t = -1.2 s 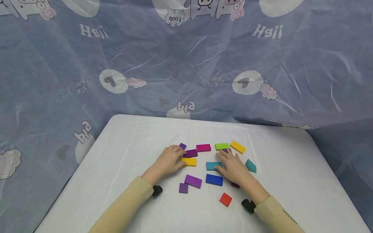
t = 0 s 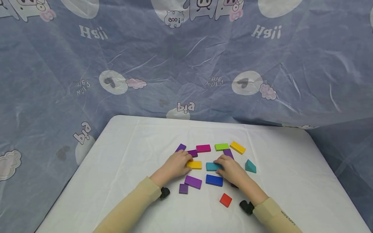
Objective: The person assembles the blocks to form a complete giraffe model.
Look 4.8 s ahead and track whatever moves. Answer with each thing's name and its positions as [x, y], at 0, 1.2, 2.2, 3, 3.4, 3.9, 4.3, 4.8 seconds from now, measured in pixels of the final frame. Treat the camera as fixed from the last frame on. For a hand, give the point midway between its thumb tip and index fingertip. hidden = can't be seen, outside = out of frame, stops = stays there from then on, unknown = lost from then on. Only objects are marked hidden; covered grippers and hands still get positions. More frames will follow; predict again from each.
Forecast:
left hand: [196, 165] [200, 168] [200, 168] [201, 167] [199, 170] [197, 183] [198, 182] [199, 178]

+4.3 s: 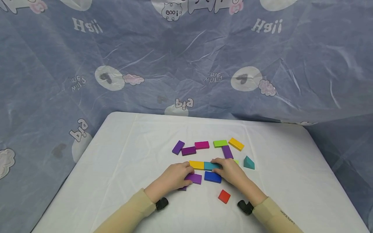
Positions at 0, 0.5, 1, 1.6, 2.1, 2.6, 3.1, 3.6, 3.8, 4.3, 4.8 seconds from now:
left hand: [197, 179] [198, 175] [201, 170] stops
right hand: [215, 167] [215, 167] [215, 167] [215, 167] [215, 166] [216, 165] [219, 178] [219, 180] [219, 180] [219, 178] [218, 175]

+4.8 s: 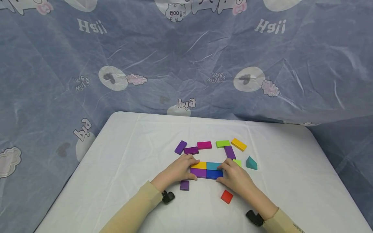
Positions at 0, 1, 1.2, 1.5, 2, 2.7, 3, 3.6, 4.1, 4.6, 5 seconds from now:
dark purple rectangular block: [192, 150] [192, 150] [192, 150] [192, 150] [192, 150] [192, 150] [192, 150] [193, 151] [194, 151] [191, 155] [199, 186]

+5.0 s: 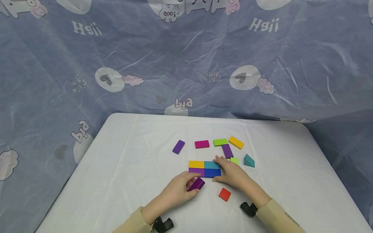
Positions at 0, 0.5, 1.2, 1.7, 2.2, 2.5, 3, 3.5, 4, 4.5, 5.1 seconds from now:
small purple square block: [181, 183] [177, 180] stops
left hand: [203, 183] [202, 190] [196, 189] [196, 187] [198, 184] [199, 183] [199, 162] [199, 165] [199, 166] [199, 165] [183, 171]

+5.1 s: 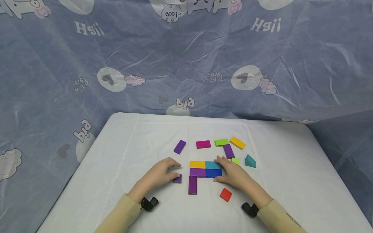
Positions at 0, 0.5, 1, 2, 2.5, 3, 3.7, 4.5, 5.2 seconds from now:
small purple square block: [177, 179] [177, 178] [178, 180] [191, 203] [192, 199] stops
left hand: [184, 170] [185, 179] [184, 182] [196, 206] [196, 203] [196, 201] [198, 174] [198, 177] unknown

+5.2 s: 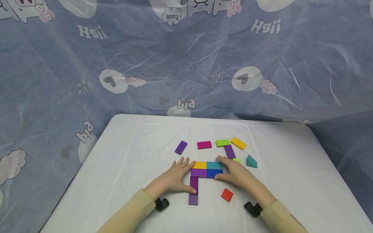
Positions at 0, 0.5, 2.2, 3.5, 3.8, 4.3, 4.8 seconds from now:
dark purple rectangular block: hidden [237, 176] [236, 173] [228, 188] [225, 191] [220, 188] [220, 187]
red square block: [227, 195] [227, 195] [227, 195] [222, 200] [218, 203] stops
right hand: [220, 167] [233, 165] [238, 173] [231, 191] [228, 194] [224, 191] [223, 190]

